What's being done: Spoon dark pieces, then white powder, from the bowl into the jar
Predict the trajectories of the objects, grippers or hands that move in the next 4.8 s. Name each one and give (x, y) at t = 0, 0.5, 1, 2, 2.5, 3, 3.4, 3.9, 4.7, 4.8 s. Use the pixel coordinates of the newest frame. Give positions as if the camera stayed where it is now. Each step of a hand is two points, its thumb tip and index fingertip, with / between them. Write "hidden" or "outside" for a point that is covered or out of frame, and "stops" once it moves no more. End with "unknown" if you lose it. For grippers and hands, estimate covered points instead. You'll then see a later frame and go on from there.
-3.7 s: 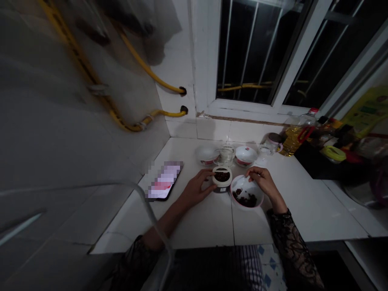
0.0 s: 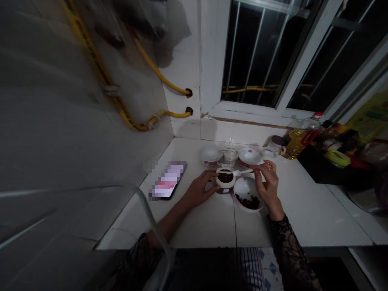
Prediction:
small white plastic spoon: (241, 172) (245, 190) (246, 193) (247, 193) (250, 185) (234, 173) (257, 180) (252, 187) (247, 189) (247, 189)
right hand: (256, 171)/(249, 171) (251, 180)/(246, 183) (248, 183)/(243, 187) (252, 180)/(249, 183) (256, 176)/(253, 177) (246, 172)/(239, 173) (265, 177)/(259, 177) (261, 180)/(254, 181) (254, 179)/(251, 182) (255, 178)/(252, 181)

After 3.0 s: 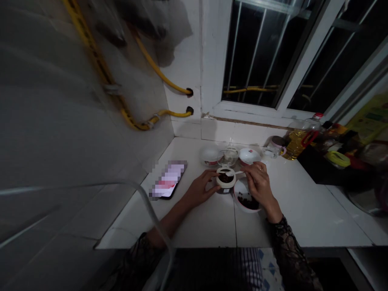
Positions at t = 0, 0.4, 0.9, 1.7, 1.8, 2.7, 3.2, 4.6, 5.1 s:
small white plastic spoon: (235, 173) (257, 180) (252, 187) (247, 189) (248, 189) (248, 188) (251, 184) (247, 192) (249, 189)
right hand: (246, 172)/(240, 173) (266, 177)/(260, 177) (261, 180)/(255, 181) (255, 179)/(251, 182) (255, 178)/(253, 181) (255, 179)/(252, 181) (258, 177)/(255, 178) (252, 184)/(247, 186) (258, 179)/(255, 180)

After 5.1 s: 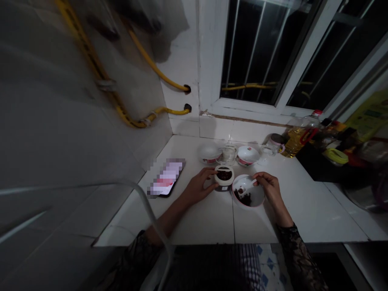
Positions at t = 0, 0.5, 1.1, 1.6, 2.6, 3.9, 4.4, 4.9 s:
small white plastic spoon: (247, 187) (248, 178) (236, 167) (246, 185) (250, 182) (251, 186) (248, 187) (250, 182)
right hand: (256, 176)/(254, 178) (258, 169)/(256, 170) (249, 165)/(242, 165) (254, 177)/(248, 178) (259, 174)/(257, 175) (259, 180)/(253, 182) (258, 177)/(254, 179) (260, 175)/(258, 176)

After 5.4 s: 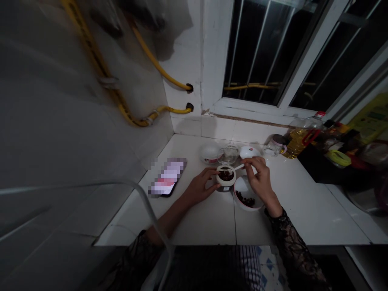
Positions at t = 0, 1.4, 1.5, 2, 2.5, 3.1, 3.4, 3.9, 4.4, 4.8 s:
small white plastic spoon: (237, 169) (251, 185) (250, 185) (240, 167) (234, 169) (234, 167) (236, 168) (244, 184) (247, 190) (250, 187)
right hand: (246, 163)/(240, 165) (260, 176)/(257, 178) (260, 176)/(257, 177) (251, 160)/(246, 162) (247, 164)/(240, 165) (246, 164)/(241, 164) (247, 166)/(240, 167) (253, 179)/(247, 181) (253, 180)/(248, 183) (257, 178)/(251, 180)

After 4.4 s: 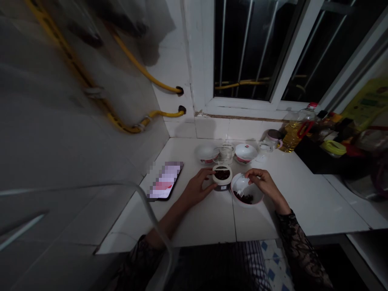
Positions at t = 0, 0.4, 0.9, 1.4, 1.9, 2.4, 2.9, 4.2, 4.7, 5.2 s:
small white plastic spoon: (244, 187) (247, 183) (245, 188) (248, 182) (247, 182) (248, 183) (243, 169) (244, 188) (248, 185) (244, 170)
right hand: (250, 176)/(245, 179) (254, 174)/(248, 176) (249, 177)/(245, 180) (253, 173)/(250, 175) (254, 173)/(250, 175) (255, 171)/(252, 174) (254, 161)/(251, 162) (251, 178)/(248, 181) (256, 174)/(254, 175) (254, 161)/(251, 162)

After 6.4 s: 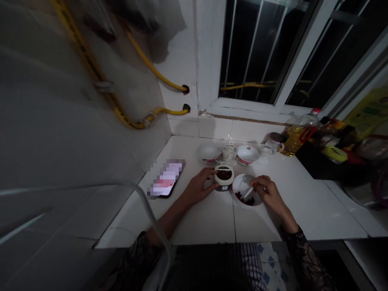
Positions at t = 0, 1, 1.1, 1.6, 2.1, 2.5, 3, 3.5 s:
small white plastic spoon: (248, 192) (249, 185) (249, 184) (232, 168) (248, 177) (247, 185) (245, 190) (249, 187)
right hand: (254, 184)/(249, 187) (258, 177)/(256, 179) (259, 175)/(257, 177) (242, 168)/(234, 168) (257, 173)/(251, 174) (253, 179)/(248, 180) (252, 180)/(249, 183) (256, 177)/(254, 180)

